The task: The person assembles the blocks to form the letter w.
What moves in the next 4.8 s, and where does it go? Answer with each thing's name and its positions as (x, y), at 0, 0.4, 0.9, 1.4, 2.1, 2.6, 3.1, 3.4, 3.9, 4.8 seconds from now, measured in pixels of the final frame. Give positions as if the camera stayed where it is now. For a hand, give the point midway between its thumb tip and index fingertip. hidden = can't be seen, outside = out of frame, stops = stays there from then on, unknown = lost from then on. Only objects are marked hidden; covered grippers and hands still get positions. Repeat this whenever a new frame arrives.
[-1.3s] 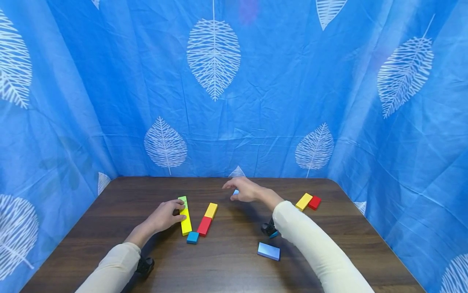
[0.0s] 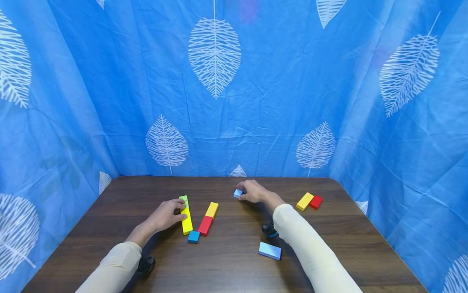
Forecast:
small light blue square block: (238, 194) (237, 193) (237, 193) (232, 194) (224, 197) (222, 198) stops
right hand: (239, 193) (240, 195) (238, 195) (234, 194) (225, 197) (223, 199) (222, 201) (222, 201) (222, 201) (229, 198)

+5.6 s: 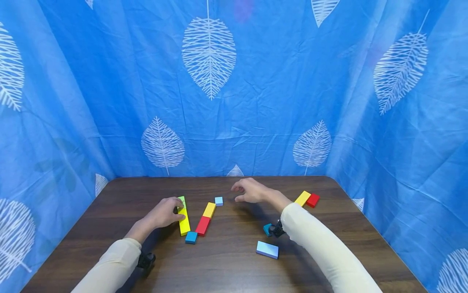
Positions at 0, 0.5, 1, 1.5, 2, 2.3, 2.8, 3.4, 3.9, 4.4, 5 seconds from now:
light blue rectangular block: (268, 250) (268, 250) (268, 250) (268, 250) (268, 250) (268, 250) (267, 250) (264, 248) (258, 239) (246, 219) (236, 211)
left hand: (185, 215) (197, 214) (207, 222) stops
right hand: (235, 196) (240, 195) (251, 198) (257, 204) (260, 215) (261, 231) (266, 252) (263, 251) (258, 241) (247, 222) (237, 212)

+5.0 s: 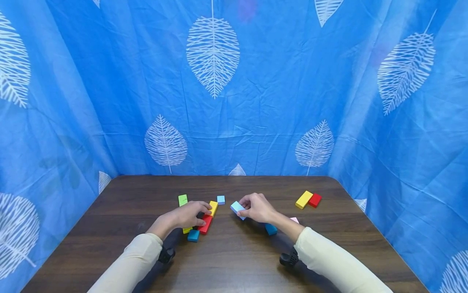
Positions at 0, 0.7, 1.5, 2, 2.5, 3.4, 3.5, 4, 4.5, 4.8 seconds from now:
right hand: (239, 211) (231, 211) (230, 210) (230, 209) (230, 209) (232, 206) (233, 206) (241, 203) (251, 205) (259, 207)

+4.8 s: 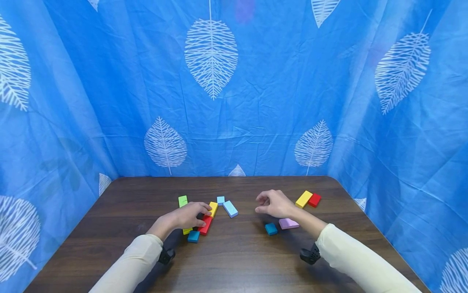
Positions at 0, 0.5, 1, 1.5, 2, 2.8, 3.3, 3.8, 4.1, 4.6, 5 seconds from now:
pink rectangular block: (288, 223) (288, 223) (288, 223) (289, 223) (287, 221) (271, 213) (260, 215) (245, 219) (241, 221) stops
right hand: (258, 207) (271, 214) (282, 221) (287, 226) (286, 223) (270, 215) (258, 217) (245, 220) (242, 222) stops

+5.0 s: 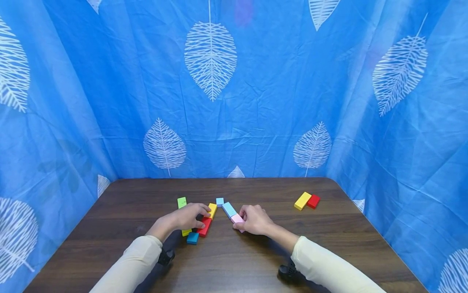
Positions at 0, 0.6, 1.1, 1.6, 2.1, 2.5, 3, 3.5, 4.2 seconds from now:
teal square block: (270, 231) (270, 231) (270, 231) (270, 231) (270, 231) (270, 231) (270, 230) (268, 229) (258, 230)
right hand: (238, 224) (238, 223) (242, 220) (247, 219) (258, 220) (266, 227) (270, 233) (270, 232) (260, 233)

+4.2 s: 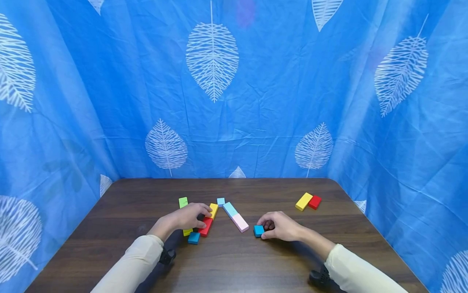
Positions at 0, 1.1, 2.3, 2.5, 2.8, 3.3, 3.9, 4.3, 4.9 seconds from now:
left hand: (210, 224) (210, 225) (210, 225) (210, 225) (210, 225) (211, 225) (213, 219) (224, 213) (239, 216)
right hand: (261, 234) (253, 236) (253, 236) (253, 236) (253, 236) (254, 234) (261, 227) (268, 222) (278, 215)

